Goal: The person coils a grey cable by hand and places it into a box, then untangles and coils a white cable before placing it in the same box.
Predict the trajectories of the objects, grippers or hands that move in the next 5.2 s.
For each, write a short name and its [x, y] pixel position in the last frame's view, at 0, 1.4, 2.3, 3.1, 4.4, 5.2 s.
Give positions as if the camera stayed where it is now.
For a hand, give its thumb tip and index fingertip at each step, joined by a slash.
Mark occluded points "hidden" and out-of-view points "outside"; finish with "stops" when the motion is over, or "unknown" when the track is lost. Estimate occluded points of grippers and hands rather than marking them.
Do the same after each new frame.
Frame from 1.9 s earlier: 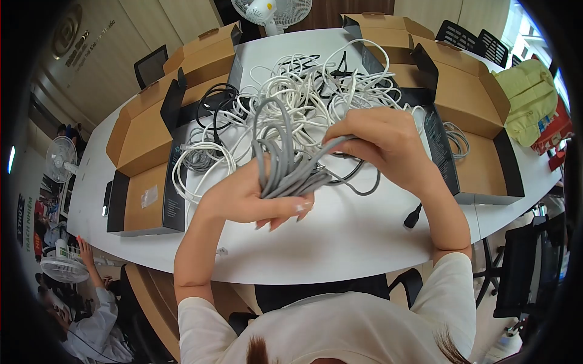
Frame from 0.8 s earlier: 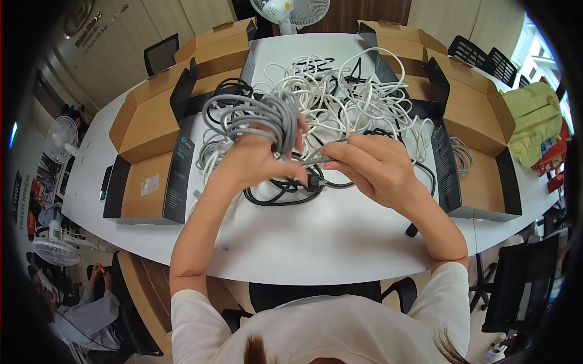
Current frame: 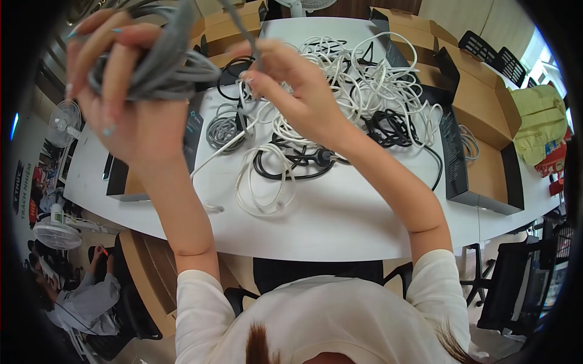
long grey cable: [159, 62] [122, 220] [253, 226] [111, 265] [299, 187] [210, 167]
left hand: [84, 36]/[81, 47] [82, 234]/[89, 243] [287, 276]/[283, 250] [84, 288]/[96, 295] [335, 232]/[328, 204] [259, 147]/[225, 137]
right hand: [250, 84]/[239, 62] [262, 6]/[267, 7] [322, 239]/[322, 222] [217, 96]/[226, 101] [370, 143]/[370, 114] [308, 193]/[308, 180]

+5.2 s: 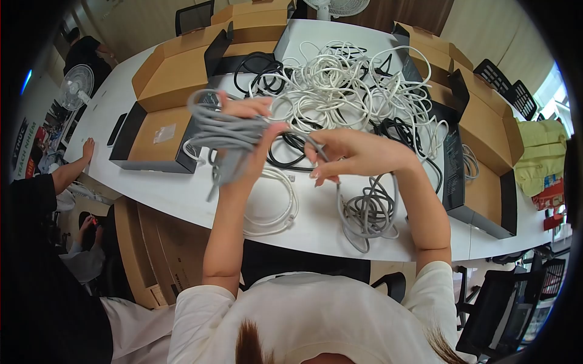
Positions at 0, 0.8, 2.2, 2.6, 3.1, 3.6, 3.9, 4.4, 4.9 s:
long grey cable: [228, 135] [236, 117] [271, 123] [206, 102] [248, 154] [243, 82] [267, 104] [260, 131] [201, 109]
left hand: [278, 124]/[249, 108] [276, 117]/[263, 106] [315, 143]/[300, 117] [243, 94]/[236, 107] [189, 162]/[215, 192] [311, 95]/[281, 50] [305, 136]/[294, 101] [172, 148]/[221, 147] [235, 81]/[223, 74]
right hand: [315, 176]/[317, 165] [349, 157]/[326, 145] [325, 146]/[325, 137] [345, 200]/[329, 173] [366, 78]/[356, 81] [308, 143]/[300, 136] [351, 146]/[352, 136] [311, 142]/[310, 145] [295, 185]/[287, 182]

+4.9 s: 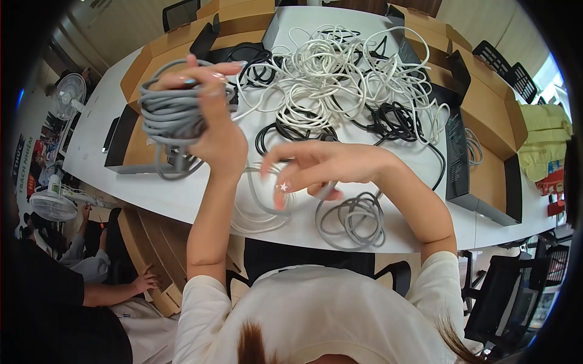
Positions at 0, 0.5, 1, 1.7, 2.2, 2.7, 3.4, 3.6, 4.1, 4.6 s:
long grey cable: [175, 114] [268, 143] [146, 85] [230, 94] [285, 156] [182, 85] [271, 136] [275, 162] [215, 121] [162, 141]
left hand: [205, 79]/[194, 72] [277, 181]/[282, 166] [70, 110]/[102, 88] [274, 102]/[258, 96] [300, 201]/[298, 178] [131, 83]/[141, 82] [279, 179]/[290, 156] [216, 210]/[263, 197] [143, 151]/[157, 153] [107, 162]/[113, 159]
right hand: [284, 186]/[277, 181] [343, 105]/[343, 103] [310, 173]/[310, 157] [381, 40]/[317, 74] [395, 36]/[346, 40] [312, 130]/[297, 100] [346, 116]/[349, 107] [338, 141]/[339, 124] [369, 82]/[305, 76] [425, 40]/[406, 39]

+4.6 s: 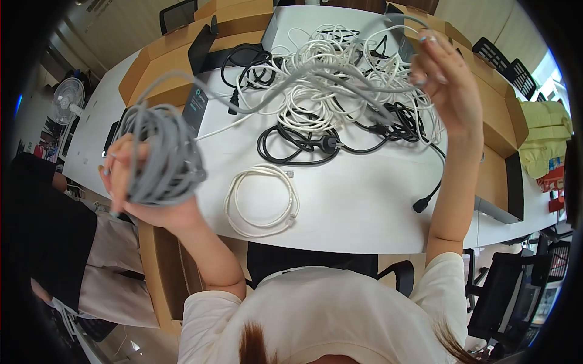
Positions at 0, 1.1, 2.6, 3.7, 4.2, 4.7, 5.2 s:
long grey cable: [162, 153] [307, 245] [184, 153] [280, 171] [318, 238] [312, 231] [491, 162]
left hand: [107, 173]/[112, 171] [255, 288]/[294, 277] [142, 159]/[163, 129] [313, 203]/[309, 189] [293, 274]/[323, 243] [276, 273]/[309, 223] [368, 240]/[380, 220]
right hand: [430, 42]/[410, 41] [550, 124]/[549, 120] [295, 175]/[307, 168] [351, 208]/[342, 196] [343, 246]/[282, 186] [333, 236]/[330, 197] [490, 184]/[502, 151]

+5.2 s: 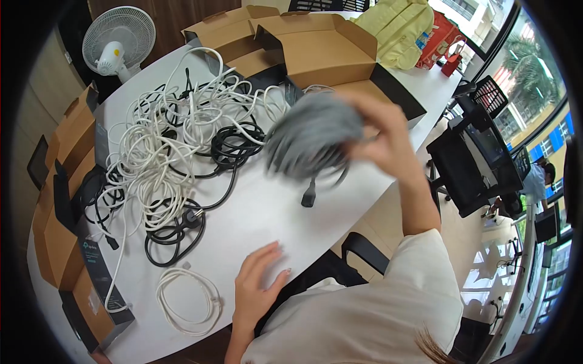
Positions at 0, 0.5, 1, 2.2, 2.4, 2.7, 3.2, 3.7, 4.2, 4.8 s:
long grey cable: [312, 136] [369, 83] [354, 91] [351, 90] [347, 89] [346, 87] [349, 88] [339, 90] stops
right hand: [344, 143]/[331, 98] [376, 80]/[376, 84] [360, 84]/[361, 92] [351, 81]/[361, 69] [342, 94]/[358, 73] [341, 96]/[357, 75] [350, 74]/[356, 62] [244, 177]/[221, 145] [232, 160]/[229, 152] [241, 136]/[236, 136]

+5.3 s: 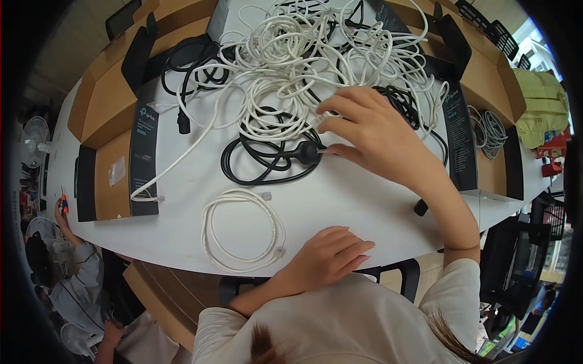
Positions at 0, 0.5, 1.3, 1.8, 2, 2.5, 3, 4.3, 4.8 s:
short coiled white cable: [242, 230] [242, 230] [256, 239] [306, 148] [305, 147] [318, 177] [284, 158] [264, 166] [307, 178]
left hand: [362, 259]/[371, 245] [252, 239]/[248, 226] [224, 213]/[223, 217] [233, 171]/[256, 174] [241, 154]/[263, 171] [258, 166]/[270, 195] [211, 162]/[225, 193] [209, 223]/[226, 212] [298, 237]/[318, 235]
right hand: [342, 142]/[331, 126] [315, 136]/[295, 118] [314, 164]/[303, 135] [346, 103]/[326, 101] [340, 99]/[326, 100] [343, 78]/[329, 134] [360, 57]/[305, 93] [346, 102]/[330, 97] [365, 146]/[330, 119]

